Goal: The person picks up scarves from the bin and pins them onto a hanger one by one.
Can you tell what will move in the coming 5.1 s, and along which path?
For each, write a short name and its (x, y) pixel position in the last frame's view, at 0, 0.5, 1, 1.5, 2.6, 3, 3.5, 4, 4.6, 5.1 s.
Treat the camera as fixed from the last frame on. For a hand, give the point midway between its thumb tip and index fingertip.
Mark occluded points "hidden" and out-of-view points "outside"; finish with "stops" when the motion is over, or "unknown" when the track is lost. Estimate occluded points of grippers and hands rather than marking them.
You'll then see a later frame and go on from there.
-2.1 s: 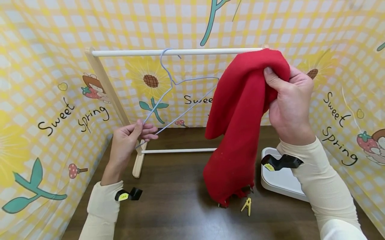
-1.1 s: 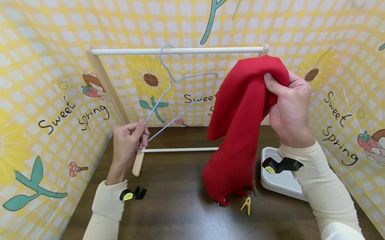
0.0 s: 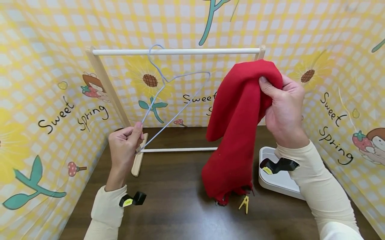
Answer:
red fringed scarf: (237, 131) (237, 133) (236, 134) (236, 131) (230, 117) (227, 112) (211, 116) (202, 136) (211, 141) (215, 132)
light blue wire hanger: (171, 95) (172, 98) (164, 90) (162, 98) (192, 112) (195, 111) (194, 110) (193, 103) (203, 104) (202, 109)
left hand: (136, 132) (137, 133) (130, 133) (130, 145) (157, 155) (164, 149) (165, 149) (162, 151) (165, 152) (165, 153)
right hand: (251, 73) (252, 74) (252, 74) (253, 70) (251, 47) (247, 40) (226, 45) (216, 76) (220, 87) (229, 77)

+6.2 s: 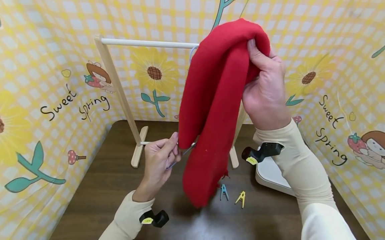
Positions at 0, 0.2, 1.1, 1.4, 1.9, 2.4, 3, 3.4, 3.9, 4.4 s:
red fringed scarf: (215, 110) (209, 118) (211, 137) (216, 131) (214, 133) (215, 142) (210, 144) (208, 150) (207, 150) (205, 153)
light blue wire hanger: (205, 107) (203, 103) (213, 102) (218, 105) (218, 109) (216, 111) (206, 113) (204, 115) (208, 117) (211, 118)
left hand: (169, 145) (170, 144) (179, 148) (180, 151) (179, 155) (174, 154) (159, 159) (156, 162) (162, 163) (166, 164)
right hand: (240, 39) (235, 46) (222, 83) (224, 81) (213, 84) (203, 103) (200, 117) (188, 150) (189, 146) (192, 127)

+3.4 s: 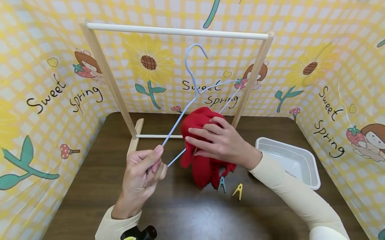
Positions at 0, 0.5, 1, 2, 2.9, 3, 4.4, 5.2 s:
red fringed scarf: (205, 145) (204, 146) (202, 148) (199, 151) (201, 150) (202, 149) (204, 142) (202, 137)
light blue wire hanger: (200, 109) (205, 111) (208, 112) (199, 112) (195, 110) (195, 110) (193, 113) (195, 107)
left hand: (150, 160) (157, 161) (161, 161) (149, 163) (143, 162) (143, 163) (142, 166) (145, 161)
right hand: (185, 145) (185, 141) (188, 122) (212, 107) (212, 116) (213, 114) (216, 104) (192, 152)

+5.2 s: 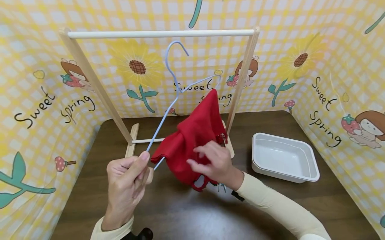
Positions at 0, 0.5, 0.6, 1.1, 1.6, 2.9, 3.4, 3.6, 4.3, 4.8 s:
red fringed scarf: (195, 139) (198, 135) (197, 134) (199, 130) (198, 135) (196, 147) (191, 158) (191, 161) (190, 163) (193, 160)
light blue wire hanger: (183, 109) (185, 107) (185, 107) (186, 106) (186, 108) (192, 111) (198, 115) (202, 117) (194, 120) (191, 121)
left hand: (136, 168) (142, 161) (142, 160) (145, 160) (147, 161) (150, 165) (157, 165) (160, 166) (146, 172) (141, 177)
right hand: (186, 154) (168, 155) (167, 152) (170, 145) (177, 139) (171, 156) (173, 145) (172, 141) (194, 119) (208, 113)

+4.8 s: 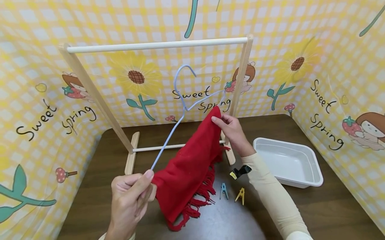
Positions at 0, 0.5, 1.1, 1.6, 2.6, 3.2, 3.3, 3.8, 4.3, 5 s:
red fringed scarf: (192, 167) (197, 153) (194, 154) (191, 147) (191, 155) (188, 156) (185, 155) (181, 156) (180, 156) (178, 158)
light blue wire hanger: (188, 128) (180, 127) (177, 125) (180, 120) (186, 121) (183, 122) (180, 122) (174, 120) (172, 120) (169, 120)
left hand: (138, 186) (126, 191) (124, 190) (127, 185) (134, 184) (132, 184) (129, 184) (123, 184) (119, 185) (118, 184)
right hand: (207, 119) (214, 103) (211, 112) (161, 163) (155, 168) (160, 171) (168, 166) (197, 159) (205, 172) (214, 188)

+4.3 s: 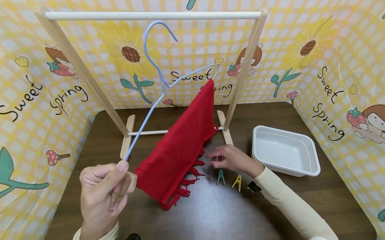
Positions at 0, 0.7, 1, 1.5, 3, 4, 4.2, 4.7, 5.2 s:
red fringed scarf: (180, 148) (178, 149) (179, 149) (177, 152) (177, 153) (178, 156) stops
blue clothespin: (221, 177) (220, 178) (221, 179) (218, 180) hidden hidden hidden (222, 146) (217, 128)
right hand: (203, 160) (211, 176) (212, 177) (210, 181) (207, 184) (209, 163) (208, 162) (209, 146) (209, 129)

